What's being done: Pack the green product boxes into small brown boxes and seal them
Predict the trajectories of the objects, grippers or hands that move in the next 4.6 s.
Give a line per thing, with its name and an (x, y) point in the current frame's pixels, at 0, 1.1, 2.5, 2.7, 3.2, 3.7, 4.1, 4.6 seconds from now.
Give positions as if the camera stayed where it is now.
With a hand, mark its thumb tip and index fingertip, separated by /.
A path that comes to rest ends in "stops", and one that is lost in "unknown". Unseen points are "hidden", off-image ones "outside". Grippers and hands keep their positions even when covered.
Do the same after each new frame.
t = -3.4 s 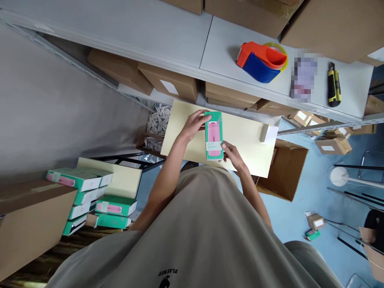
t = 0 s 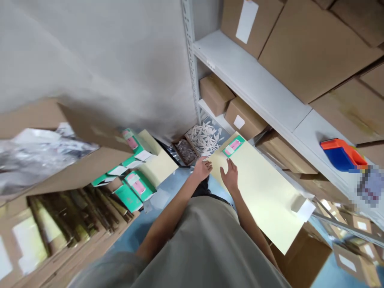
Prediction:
small brown cardboard box: (18, 244) outside (157, 219) (252, 236) (276, 200) (281, 202) (280, 203) (276, 203)
left hand: (207, 156)/(207, 158) outside (126, 228)/(124, 219) (206, 200)/(203, 195) (245, 180)/(245, 180) (257, 178)/(254, 175) (258, 180)/(253, 176) (249, 194)/(253, 176)
right hand: (222, 167)/(225, 159) (61, 256)/(68, 240) (230, 259)/(245, 237) (277, 230)/(280, 218) (280, 212)/(277, 206) (283, 211)/(278, 201) (285, 211)/(278, 201) (283, 200)/(276, 196)

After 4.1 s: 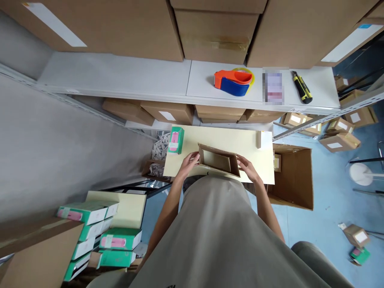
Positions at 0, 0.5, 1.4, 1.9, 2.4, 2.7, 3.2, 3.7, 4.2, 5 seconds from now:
small brown cardboard box: (218, 161) (217, 164) (219, 161) (217, 160) (217, 156) (218, 152) (216, 155) (218, 153) stops
orange and blue tape dispenser: (233, 82) (233, 82) (233, 82) (233, 82) (233, 82) (233, 82) (233, 82) (229, 82) (233, 81) (220, 155)
left hand: (201, 154)/(199, 153) (203, 171)/(200, 153) (203, 159)/(204, 157) (202, 157)/(205, 154) (202, 151)/(202, 149) (203, 146)/(200, 146) (203, 148)/(201, 148) (215, 104)/(217, 96) (212, 127)/(214, 117) (211, 159)/(209, 155)
right hand: (237, 160)/(235, 154) (231, 153)/(230, 151) (233, 158)/(233, 154) unknown

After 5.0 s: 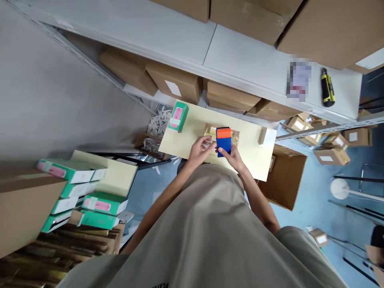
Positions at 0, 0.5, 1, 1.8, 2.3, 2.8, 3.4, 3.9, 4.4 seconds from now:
orange and blue tape dispenser: (224, 142) (222, 152) (230, 150) (231, 138) (231, 138) (229, 140) (261, 145) (244, 147) (251, 154)
left hand: (214, 143)/(212, 138) (215, 139)/(214, 140) (208, 134)/(206, 138) (202, 128)/(200, 133) (207, 126)/(202, 124) (219, 125)/(216, 122) (219, 127)/(213, 121) (219, 127)/(213, 121) (227, 132)/(227, 125)
right hand: (218, 148)/(219, 144) (219, 159)/(221, 154) (225, 149)/(230, 153) (222, 138)/(232, 141) (220, 139)/(232, 141) (225, 137)/(229, 136) (258, 146)/(267, 151) (242, 147)/(245, 147) (252, 148)/(252, 156)

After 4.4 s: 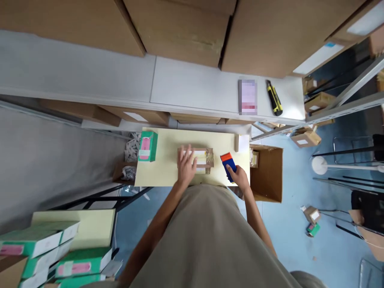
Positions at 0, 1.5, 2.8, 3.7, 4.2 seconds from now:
orange and blue tape dispenser: (229, 166) (204, 87) stops
left hand: (197, 157)/(197, 149) (193, 162)/(188, 161) (182, 167)/(183, 162) (191, 168)/(181, 154) (189, 161)/(174, 150)
right hand: (226, 164)/(229, 170) (201, 158)/(213, 148) (218, 167)/(214, 163) (205, 163)/(214, 155) (206, 162)/(216, 152)

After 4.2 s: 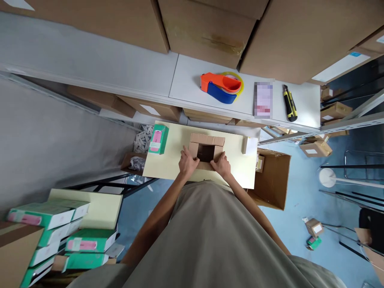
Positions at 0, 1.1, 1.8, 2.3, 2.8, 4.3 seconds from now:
small brown cardboard box: (206, 151) (163, 194) (41, 277) outside outside outside
left hand: (196, 158)/(184, 146) (147, 216)/(147, 218) outside outside outside outside
right hand: (213, 161)/(223, 152) (186, 178)/(192, 183) (72, 235)/(94, 230) (29, 279)/(55, 253) outside unknown

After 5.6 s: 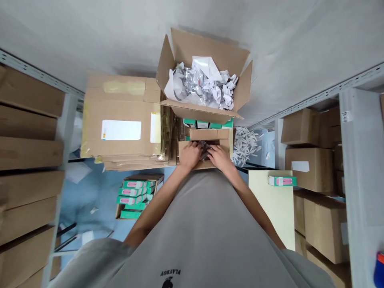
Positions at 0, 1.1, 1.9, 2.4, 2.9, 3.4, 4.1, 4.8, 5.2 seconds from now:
green product box with pink picture: (282, 181) (282, 181) (282, 181) (285, 180) (290, 180) (294, 223) (277, 215) (277, 213) (264, 184)
small brown cardboard box: (204, 150) (230, 156) (296, 226) (297, 224) (298, 224) (313, 240) (313, 240) (308, 233) (293, 199)
clear plastic cushioning wrap: (203, 150) (218, 153) (282, 212) (285, 212) (285, 212) hidden hidden hidden hidden
left hand: (201, 150)/(202, 149) (204, 153)/(200, 148) (277, 200)/(278, 199) (281, 187)/(285, 175) (286, 187)/(288, 180) (289, 214)/(302, 217) (278, 208)/(285, 212) (276, 197)/(275, 196) (251, 176)/(248, 173)
right hand: (209, 155)/(206, 153) (245, 168)/(241, 166) (283, 242)/(280, 238) (298, 246)/(297, 240) (283, 226)/(284, 220) (287, 242)/(294, 241) (281, 232)/(285, 225) (289, 241)/(286, 240) (289, 207)/(285, 207)

